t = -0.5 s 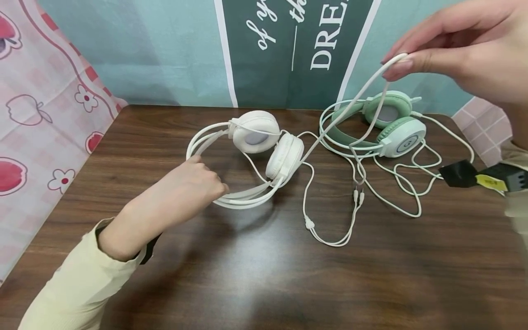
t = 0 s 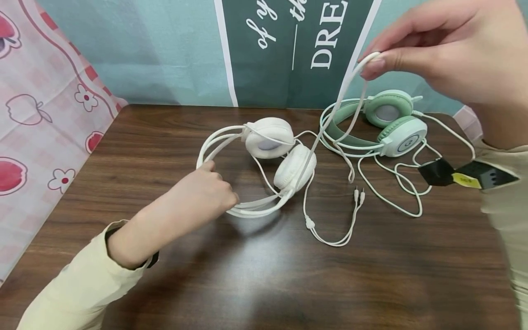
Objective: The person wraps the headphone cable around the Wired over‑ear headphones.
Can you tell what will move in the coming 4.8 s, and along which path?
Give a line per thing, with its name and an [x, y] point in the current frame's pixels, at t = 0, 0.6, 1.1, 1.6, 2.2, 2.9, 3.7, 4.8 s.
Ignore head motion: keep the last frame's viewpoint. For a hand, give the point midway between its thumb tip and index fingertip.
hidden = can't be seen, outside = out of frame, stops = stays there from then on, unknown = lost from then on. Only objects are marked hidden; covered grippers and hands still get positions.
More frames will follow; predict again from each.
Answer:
white wired over-ear headphones: [264, 166] [303, 180] [313, 188] [321, 199] [326, 210] [336, 209] [327, 185] [286, 148]
left hand: [224, 206] [237, 212] [241, 214] [246, 225] [250, 234] [253, 231] [240, 209] [218, 184]

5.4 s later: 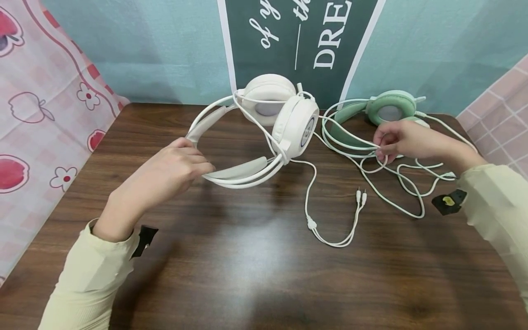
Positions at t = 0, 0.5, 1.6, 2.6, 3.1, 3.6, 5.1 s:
white wired over-ear headphones: [262, 131] [262, 132] [250, 125] [266, 122] [259, 125] [259, 129] [259, 135]
left hand: [204, 171] [206, 172] [198, 168] [212, 163] [209, 165] [213, 166] [218, 171]
right hand: [387, 148] [387, 149] [376, 171] [341, 219] [356, 209] [359, 192] [355, 145]

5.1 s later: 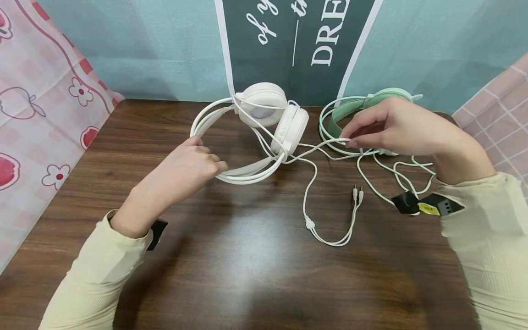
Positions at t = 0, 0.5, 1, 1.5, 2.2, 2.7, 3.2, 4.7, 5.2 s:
white wired over-ear headphones: [257, 133] [258, 136] [259, 136] [262, 132] [260, 137] [268, 142] [288, 162] [322, 187] [324, 193]
left hand: [214, 169] [217, 172] [218, 172] [218, 168] [219, 171] [225, 177] [235, 195] [251, 216] [252, 220]
right hand: [353, 143] [346, 169] [338, 184] [339, 197] [337, 182] [336, 142] [337, 135] [362, 116] [360, 116]

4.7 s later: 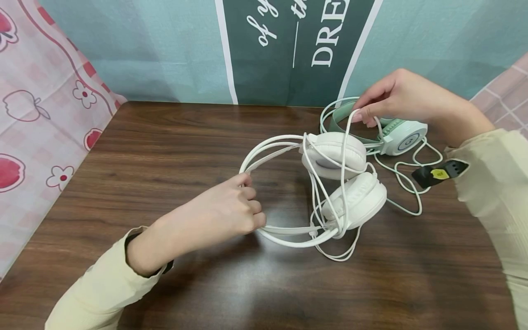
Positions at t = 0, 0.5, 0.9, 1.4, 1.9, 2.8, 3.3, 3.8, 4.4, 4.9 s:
white wired over-ear headphones: [322, 187] [324, 192] [326, 197] [331, 200] [331, 204] [332, 194] [322, 183] [316, 181] [337, 211] [337, 206]
left hand: [252, 215] [252, 220] [253, 222] [255, 226] [257, 229] [250, 220] [240, 209] [235, 210] [253, 234] [248, 232]
right hand: [362, 116] [360, 117] [355, 115] [352, 119] [343, 115] [348, 137] [362, 137] [363, 136] [351, 134] [365, 145]

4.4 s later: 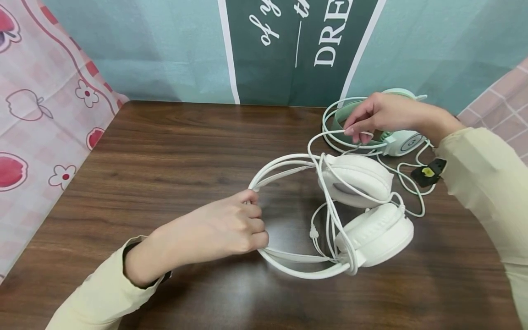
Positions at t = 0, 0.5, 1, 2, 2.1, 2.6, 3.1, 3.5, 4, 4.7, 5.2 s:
white wired over-ear headphones: [340, 212] [341, 207] [324, 182] [279, 146] [277, 142] [258, 134] [251, 131] [254, 129] [259, 127] [260, 133] [262, 141]
left hand: [256, 235] [250, 232] [239, 221] [215, 186] [213, 184] [200, 175] [198, 173] [200, 171] [208, 168] [215, 167] [214, 176]
right hand: [355, 134] [369, 145] [392, 151] [400, 155] [400, 153] [403, 152] [405, 154] [384, 161] [356, 179] [358, 163] [374, 137]

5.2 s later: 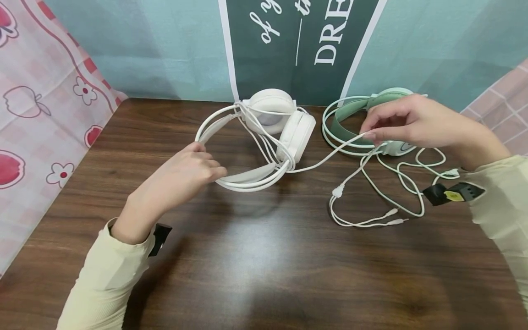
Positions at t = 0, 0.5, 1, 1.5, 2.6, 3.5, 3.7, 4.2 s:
white wired over-ear headphones: [262, 139] [259, 140] [257, 147] [265, 153] [282, 162] [292, 177] [293, 180] [296, 191]
left hand: [213, 174] [209, 177] [210, 183] [217, 185] [235, 198] [234, 211] [235, 214] [237, 223]
right hand: [375, 137] [389, 132] [386, 133] [362, 119] [348, 106] [354, 110] [352, 110] [355, 105]

